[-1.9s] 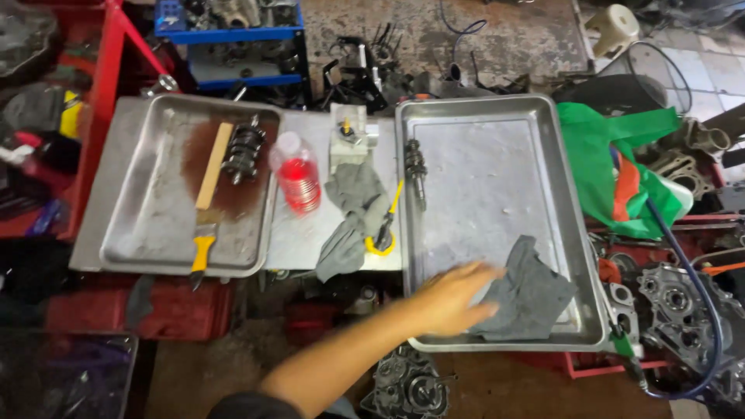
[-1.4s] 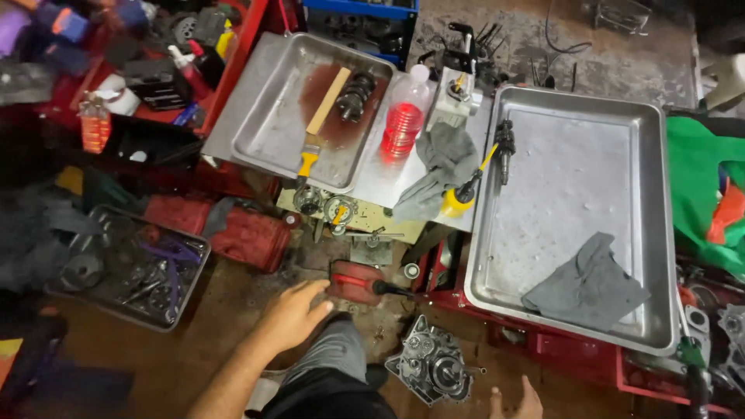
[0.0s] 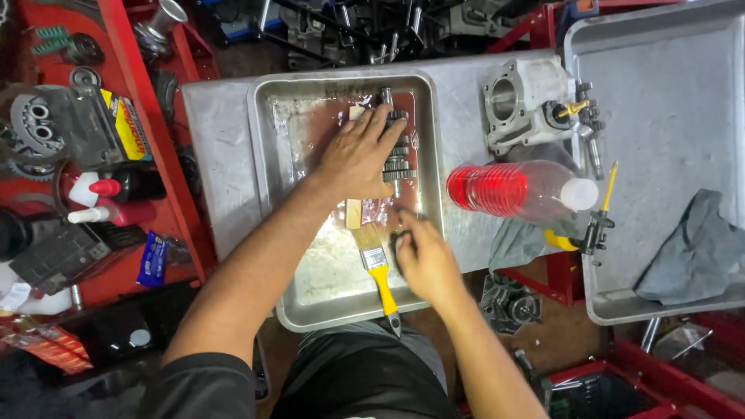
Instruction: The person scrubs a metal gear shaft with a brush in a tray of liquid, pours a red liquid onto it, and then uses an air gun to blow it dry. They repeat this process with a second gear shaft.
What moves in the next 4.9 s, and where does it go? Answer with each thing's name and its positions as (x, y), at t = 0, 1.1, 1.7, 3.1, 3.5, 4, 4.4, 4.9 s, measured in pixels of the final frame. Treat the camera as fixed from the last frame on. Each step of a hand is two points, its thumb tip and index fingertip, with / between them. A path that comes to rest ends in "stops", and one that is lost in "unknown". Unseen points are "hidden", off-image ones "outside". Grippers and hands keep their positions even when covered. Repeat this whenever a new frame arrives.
thick metal gear shaft: (395, 149) (320, 224) (328, 222) stops
yellow-handled paintbrush: (380, 277) (393, 247) (357, 227) (386, 209) (343, 246) (346, 202) (345, 212) (346, 203)
left hand: (386, 186)/(402, 123) (333, 256)/(314, 184) (343, 254)/(322, 184) (343, 251)/(311, 188) (347, 250)/(322, 187) (347, 251)/(310, 184) (347, 257)/(310, 181) (348, 251)/(321, 208)
right hand: (403, 240)/(399, 215) (375, 235)/(375, 225) (343, 244)/(338, 226) (378, 218)/(371, 200) (337, 249)/(332, 241) (338, 216)/(326, 204) (337, 224)/(332, 218) (336, 215)/(325, 211)

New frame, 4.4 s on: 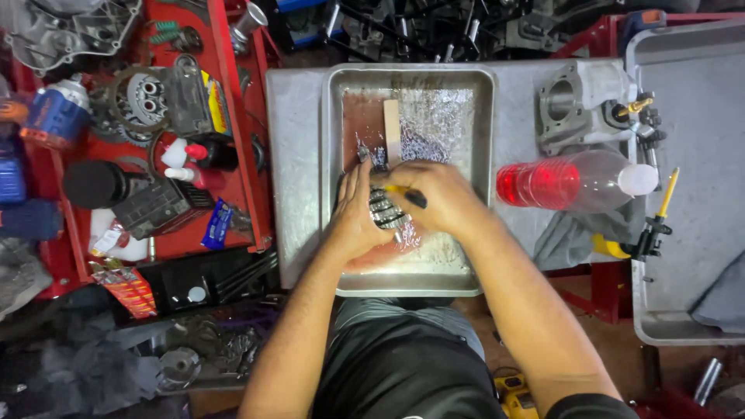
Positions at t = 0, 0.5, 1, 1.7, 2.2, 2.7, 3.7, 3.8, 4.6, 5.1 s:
thick metal gear shaft: (383, 203) (379, 201) (383, 192) (375, 177) (385, 174) (384, 175) (388, 182) (382, 184) (383, 190) (384, 201)
yellow-handled paintbrush: (398, 191) (401, 183) (445, 179) (428, 172) (422, 150) (432, 165) (428, 174) (432, 193) (435, 253) (430, 243)
left hand: (394, 237)/(367, 161) (395, 232)/(375, 188) (409, 234)/(379, 181) (389, 193)/(354, 156) (395, 183)/(374, 162) (397, 188)/(381, 165) (397, 198)/(387, 162) (388, 186)/(386, 160) (376, 184)/(368, 160) (394, 234)/(376, 171)
right hand: (391, 199)/(387, 194) (391, 191)/(382, 186) (438, 199)/(441, 181) (425, 182)/(424, 169) (405, 162)/(408, 145) (412, 174)/(420, 156) (424, 179)/(427, 165) (424, 202)/(422, 189) (419, 247)/(422, 236) (418, 249)/(424, 236)

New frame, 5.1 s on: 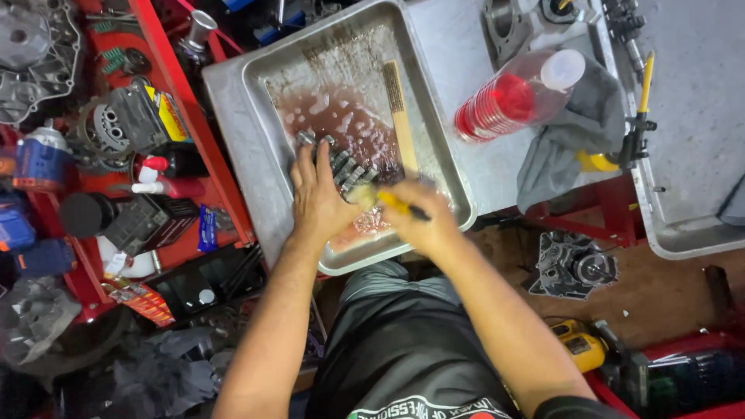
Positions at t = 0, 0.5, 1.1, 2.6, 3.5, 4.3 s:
yellow-handled paintbrush: (391, 201) (400, 190) (365, 158) (365, 125) (349, 147) (374, 126)
left hand: (363, 201)/(323, 141) (369, 192)/(344, 145) (373, 196)/(343, 150) (378, 197)/(321, 134) (359, 167)/(331, 139) (347, 177)/(322, 134)
right hand: (381, 210)/(383, 195) (382, 196)/(385, 182) (356, 178)/(356, 161) (364, 146)/(364, 136) (340, 158)/(334, 154) (364, 145)/(364, 130)

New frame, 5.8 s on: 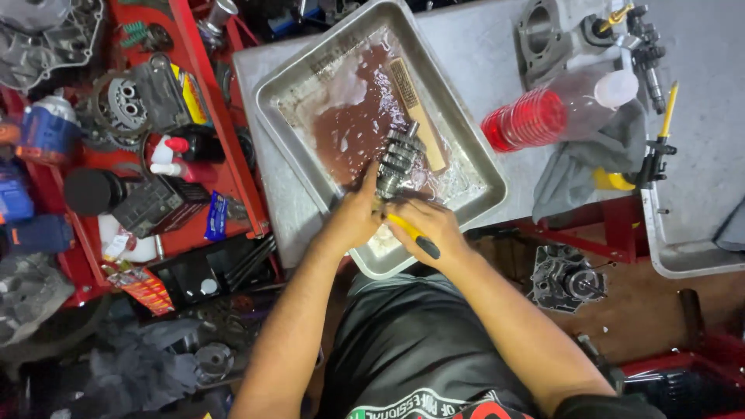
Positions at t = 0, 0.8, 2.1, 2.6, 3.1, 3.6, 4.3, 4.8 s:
yellow-handled paintbrush: (404, 227) (399, 224) (421, 220) (445, 189) (435, 194) (413, 205) (427, 177) (446, 168)
left hand: (382, 213)/(377, 165) (383, 214)/(383, 179) (391, 210)/(379, 185) (397, 209)/(381, 186) (405, 202)/(382, 179) (402, 210)/(379, 178) (417, 192)/(390, 151) (417, 179)/(394, 150)
right hand: (393, 221)/(386, 213) (387, 223)/(390, 220) (403, 219)/(401, 211) (434, 194)/(439, 187) (428, 197)/(434, 190) (399, 212)/(402, 202) (408, 181)/(413, 169) (426, 170)/(433, 158)

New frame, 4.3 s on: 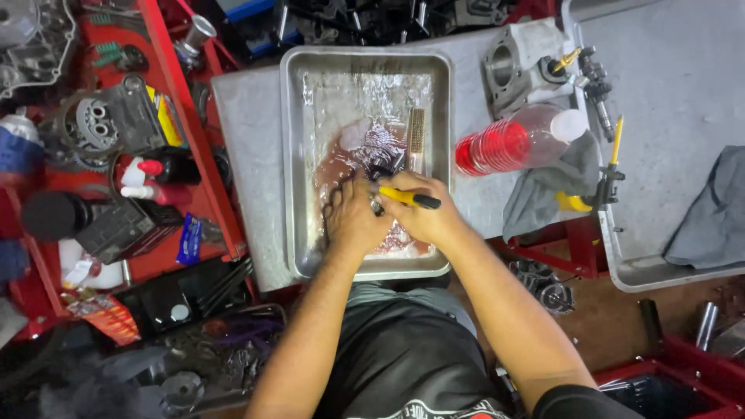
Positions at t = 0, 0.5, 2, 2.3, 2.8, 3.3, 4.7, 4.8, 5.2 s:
thick metal gear shaft: (375, 190) (374, 182) (359, 175) (363, 173) (361, 167) (348, 164) (371, 166) (380, 168) (395, 166)
yellow-handled paintbrush: (398, 196) (416, 186) (395, 140) (397, 136) (403, 140) (382, 187) (407, 227) stops
plastic bottle of red liquid: (519, 142) (519, 142) (519, 142) (519, 142) (519, 142) (519, 142) (553, 202) (574, 203) (596, 197)
left hand: (389, 209)/(363, 170) (390, 197)/(367, 169) (376, 181)/(360, 146) (379, 181)/(363, 135) (375, 174)/(353, 126) (359, 193)/(327, 138) (359, 137)/(367, 144) (370, 139)/(363, 141) (387, 139)/(387, 143)
right hand: (381, 199)/(385, 188) (398, 188)/(404, 177) (368, 152)/(377, 137) (373, 151)/(381, 137) (397, 151)/(399, 140) (361, 197)/(361, 181) (516, 223)/(510, 156) (543, 217)/(515, 156) (582, 218)/(522, 144)

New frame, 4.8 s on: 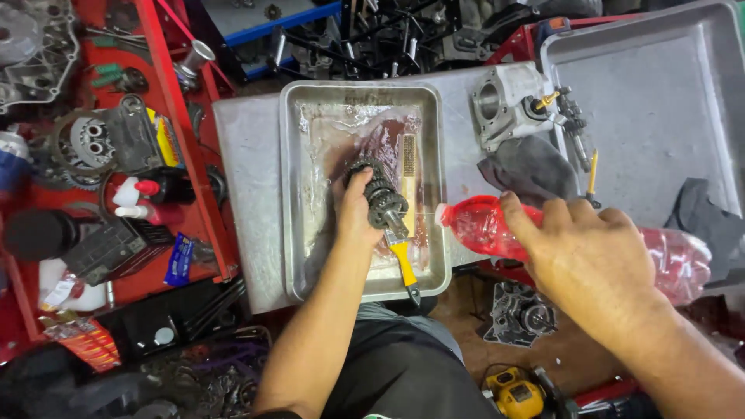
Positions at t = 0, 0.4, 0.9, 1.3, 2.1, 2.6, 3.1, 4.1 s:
thick metal gear shaft: (380, 198) (393, 196) (397, 202) (392, 210) (388, 210) (376, 201) (373, 204) (361, 192)
plastic bottle of red liquid: (568, 242) (589, 239) (596, 234) (606, 217) (602, 223) (598, 220) (592, 206) (570, 217)
left hand: (371, 170)/(364, 171) (387, 171)/(386, 174) (387, 187)/(414, 185) (385, 196)/(389, 178) (381, 199)/(383, 174) (382, 205)/(373, 183) (378, 209)/(371, 187) (344, 172)/(357, 168)
right hand: (538, 252)/(512, 195) (573, 254)/(519, 184) (569, 248)/(521, 175) (584, 234)/(533, 156) (585, 232)/(531, 163) (580, 235)/(528, 162) (569, 225)/(515, 153) (550, 228)/(502, 167)

